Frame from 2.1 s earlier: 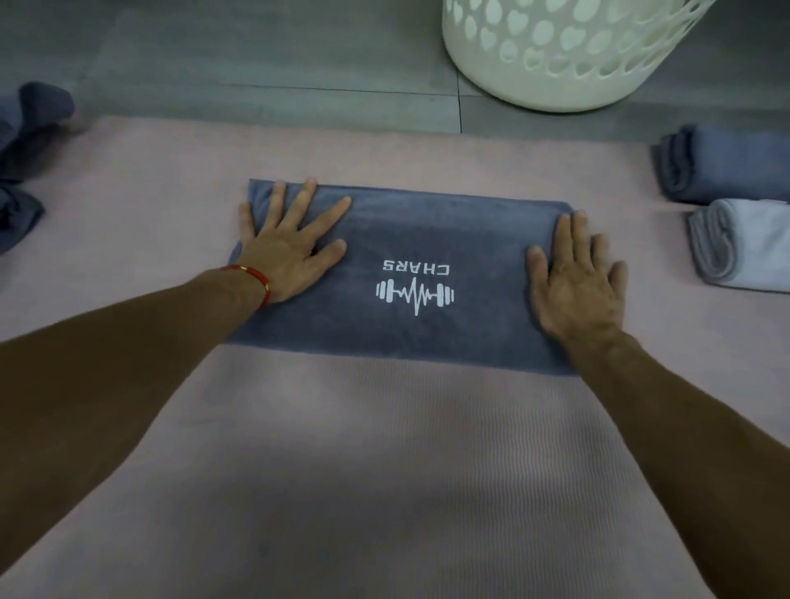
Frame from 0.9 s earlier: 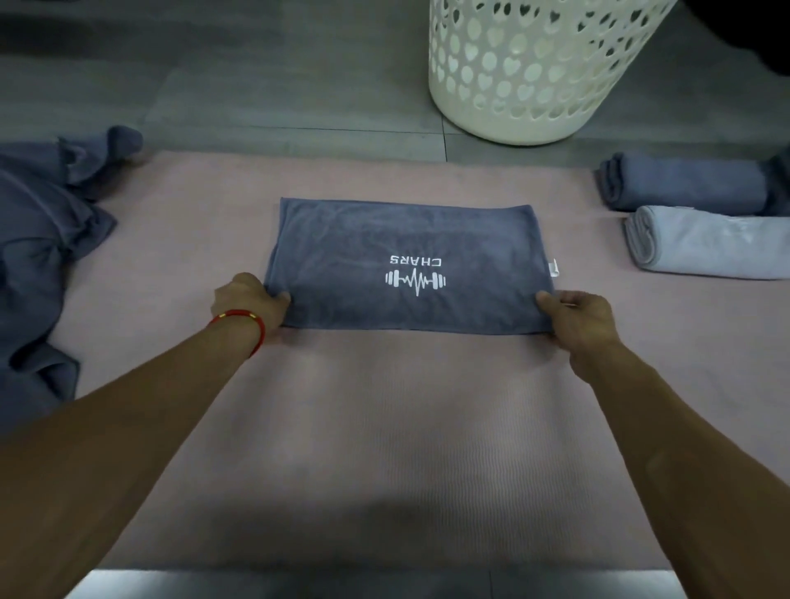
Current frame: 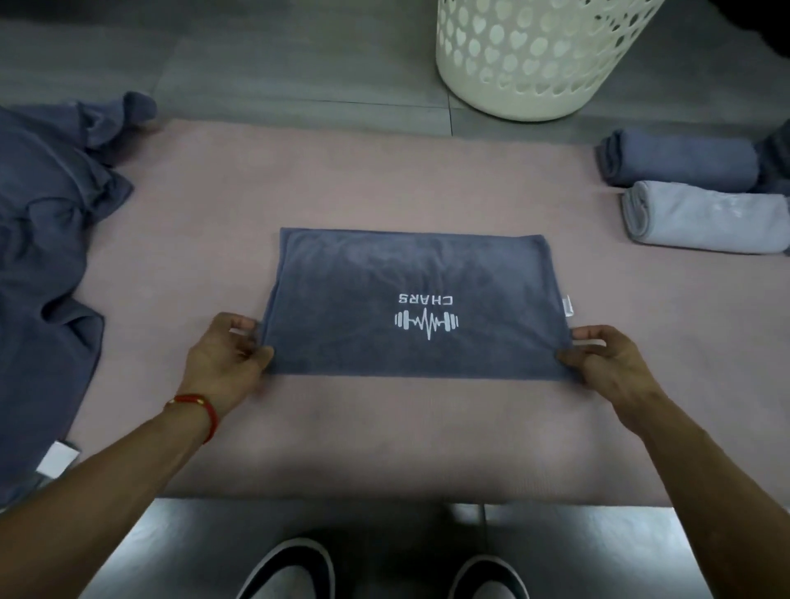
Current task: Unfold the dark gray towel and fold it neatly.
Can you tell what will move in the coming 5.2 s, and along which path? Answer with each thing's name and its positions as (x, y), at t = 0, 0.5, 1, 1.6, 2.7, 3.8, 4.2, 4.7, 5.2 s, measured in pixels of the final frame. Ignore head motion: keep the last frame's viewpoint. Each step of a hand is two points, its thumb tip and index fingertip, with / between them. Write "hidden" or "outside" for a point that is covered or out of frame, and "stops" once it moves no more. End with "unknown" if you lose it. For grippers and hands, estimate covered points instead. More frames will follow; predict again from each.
dark gray towel with logo: (415, 305) (421, 302) (366, 318) (345, 300) (382, 306) (376, 348) (362, 350) (373, 347) (389, 343)
left hand: (268, 344)/(251, 334) (415, 325)/(419, 281) (297, 263)/(315, 272) (279, 307)/(274, 295) (426, 434)/(394, 346) (294, 348)/(286, 358) (293, 345)/(278, 363) (308, 349)/(294, 358) (322, 337)/(311, 348)
right hand: (557, 354)/(568, 342) (544, 282)/(543, 294) (330, 255)/(340, 246) (383, 300)/(397, 271) (432, 327)/(445, 319) (428, 312)/(437, 303) (400, 292)/(417, 262) (424, 315)/(450, 292) (433, 315)/(454, 330)

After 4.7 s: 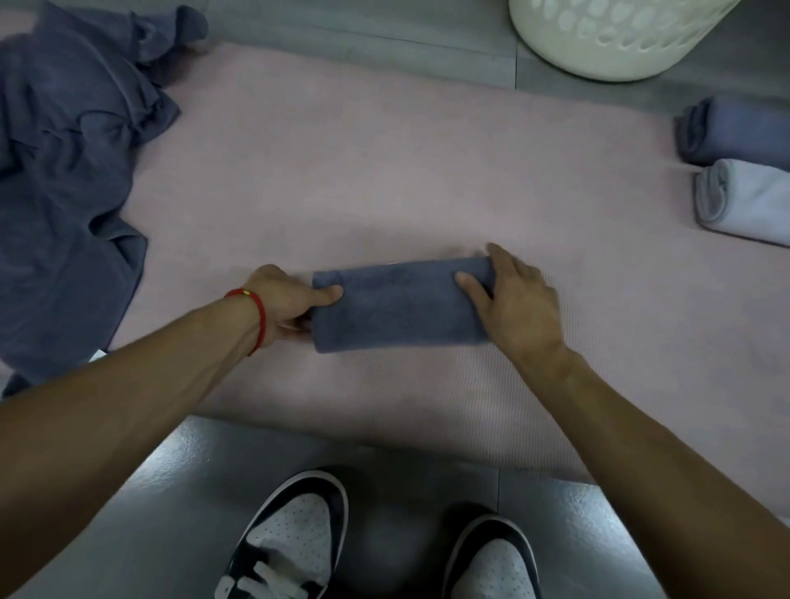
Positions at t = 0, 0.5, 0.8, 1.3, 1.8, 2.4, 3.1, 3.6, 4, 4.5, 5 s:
dark gray towel with logo: (405, 304) (423, 301) (550, 316) (779, 187) outside (765, 127) (788, 125) stops
left hand: (343, 294)/(327, 302) (360, 283)/(345, 294) (507, 271)/(471, 275) (725, 141)/(713, 124) (781, 75)/(753, 61) (750, 91)/(715, 100) outside outside (786, 137)/outside (627, 40)/(578, 3) outside
right hand: (465, 275)/(494, 256) (477, 274)/(494, 295) (642, 310)/(621, 310) outside outside outside outside outside outside (664, 164)/(661, 134) outside

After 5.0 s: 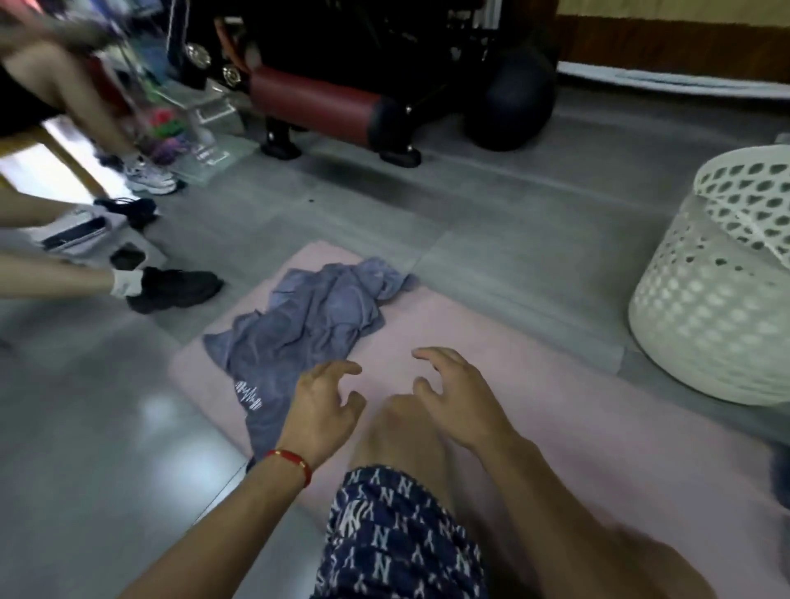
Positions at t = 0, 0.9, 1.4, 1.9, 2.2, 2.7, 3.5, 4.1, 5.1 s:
dark gray towel with logo: (281, 361) (302, 341) (309, 353) (466, 299) (596, 321) (567, 521) (543, 522) (538, 553) (558, 589)
left hand: (353, 398)/(358, 376) (361, 311)/(352, 319) (378, 335)/(381, 329) (436, 288)/(448, 278) (529, 258)/(568, 248) (517, 519)/(525, 502) (467, 512)/(490, 523) (559, 530)/(587, 505) (493, 517)/(486, 512)
right hand: (420, 379)/(414, 352) (413, 364)/(400, 350) (396, 327)/(390, 326) (577, 254)/(570, 253) (723, 339)/(723, 358) (638, 586)/(661, 555) outside outside outside

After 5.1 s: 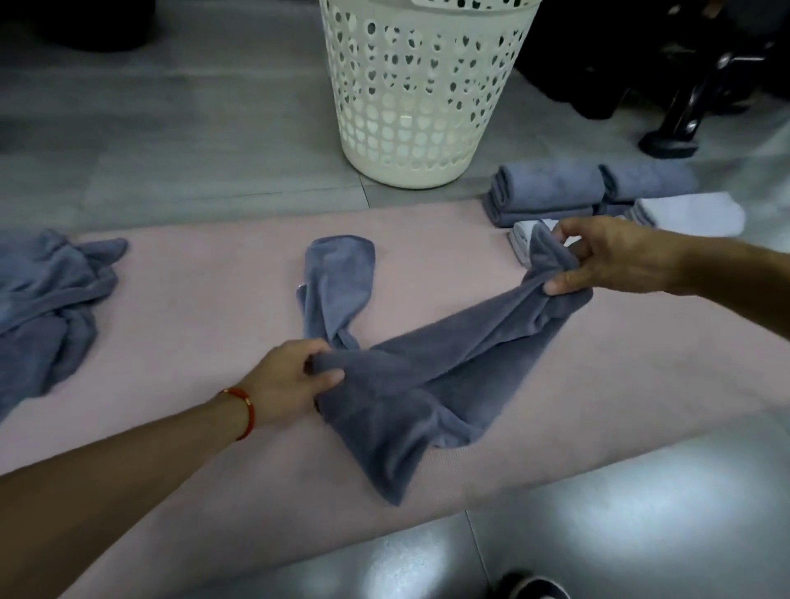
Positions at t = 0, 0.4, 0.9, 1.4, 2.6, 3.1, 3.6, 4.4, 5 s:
dark gray towel with logo: (426, 371) (400, 279) (364, 272) (415, 350) (290, 375) (415, 362) (436, 368) (432, 396) (412, 374)
left hand: (342, 374)/(331, 376) (212, 228)/(216, 222) (335, 60)/(346, 61) (310, 354)/(357, 315) (352, 260)/(339, 245) (414, 171)/(414, 180) (517, 209)/(515, 205) (450, 322)/(449, 301) (156, 507)/(150, 467)
right hand: (542, 291)/(547, 263) (584, 162)/(569, 147) (363, 98)/(372, 57) (521, 244)/(510, 210) (359, 268)/(365, 248) (646, 390)/(655, 383) (649, 423)/(639, 420) (599, 429)/(620, 405) (268, 411)/(239, 381)

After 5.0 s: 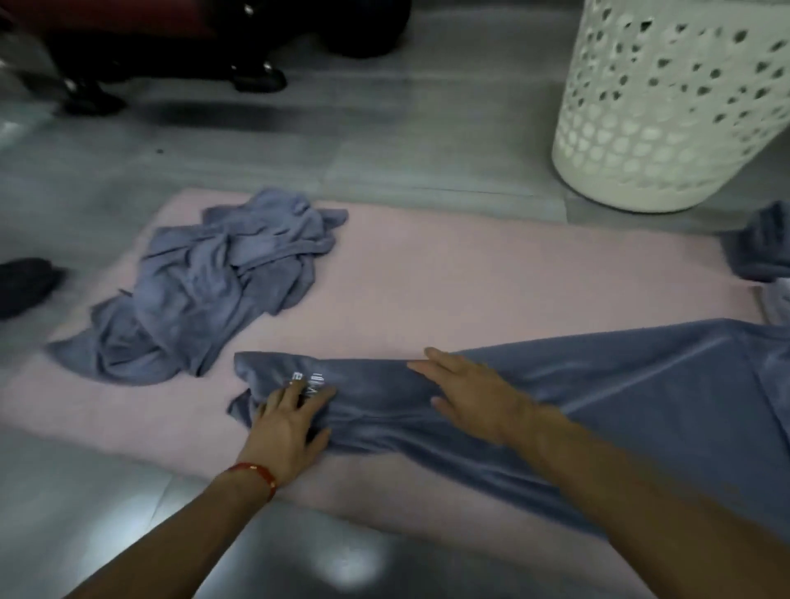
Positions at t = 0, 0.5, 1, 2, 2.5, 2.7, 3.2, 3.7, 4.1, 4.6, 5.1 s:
dark gray towel with logo: (580, 414) (515, 432) (419, 413) (419, 413) (419, 413) (414, 420) (462, 428) (503, 411) (534, 418) (504, 397) (449, 340)
crumpled dark gray towel: (204, 284) (204, 284) (263, 233) (181, 265) (172, 264) (169, 288) stops
left hand: (330, 433)/(329, 399) (307, 391)/(324, 361) (307, 276)/(343, 248) (245, 256)/(248, 236) (254, 260)/(255, 239) (285, 330)/(286, 331) (285, 386)/(302, 373) (267, 346)/(254, 333) (278, 331)/(281, 336) (278, 368)/(270, 380) (240, 348)/(240, 353)
right hand: (434, 393)/(416, 355) (431, 409)/(408, 378) (349, 320)/(356, 284) (369, 322)/(365, 289) (368, 321)/(365, 288) (364, 318)/(362, 286) (319, 364)/(298, 337) (301, 312)/(295, 316) (325, 337)/(317, 335) (320, 243)/(319, 240) (321, 146)/(329, 151)

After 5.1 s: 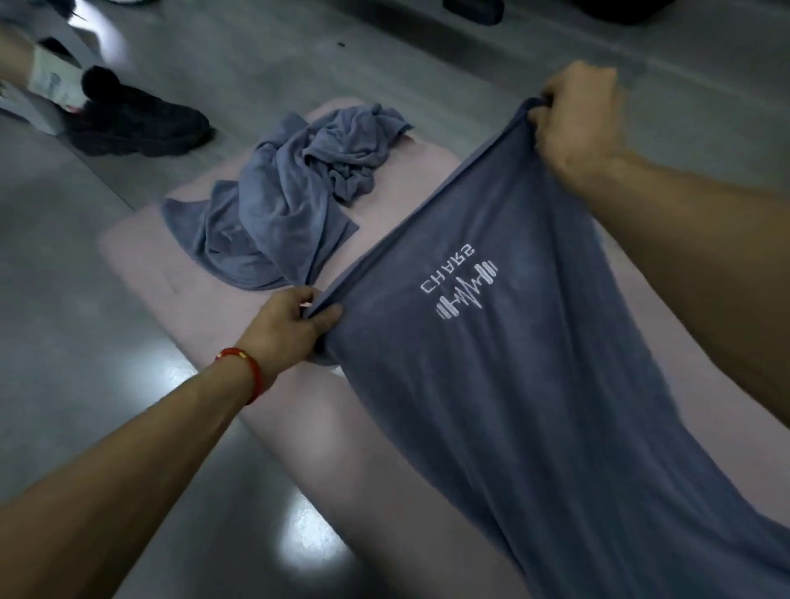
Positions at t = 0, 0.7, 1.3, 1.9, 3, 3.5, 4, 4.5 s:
dark gray towel with logo: (537, 389) (493, 441) (526, 464) (526, 464) (526, 464) (684, 551) (616, 506) (617, 507)
left hand: (338, 309)/(335, 313) (270, 322)/(276, 341) (478, 413)/(493, 370) outside outside outside outside (455, 511)/(472, 501)
right hand: (549, 110)/(553, 120) (435, 211)/(440, 185) (605, 467)/(583, 425) outside outside outside outside outside/(542, 583)

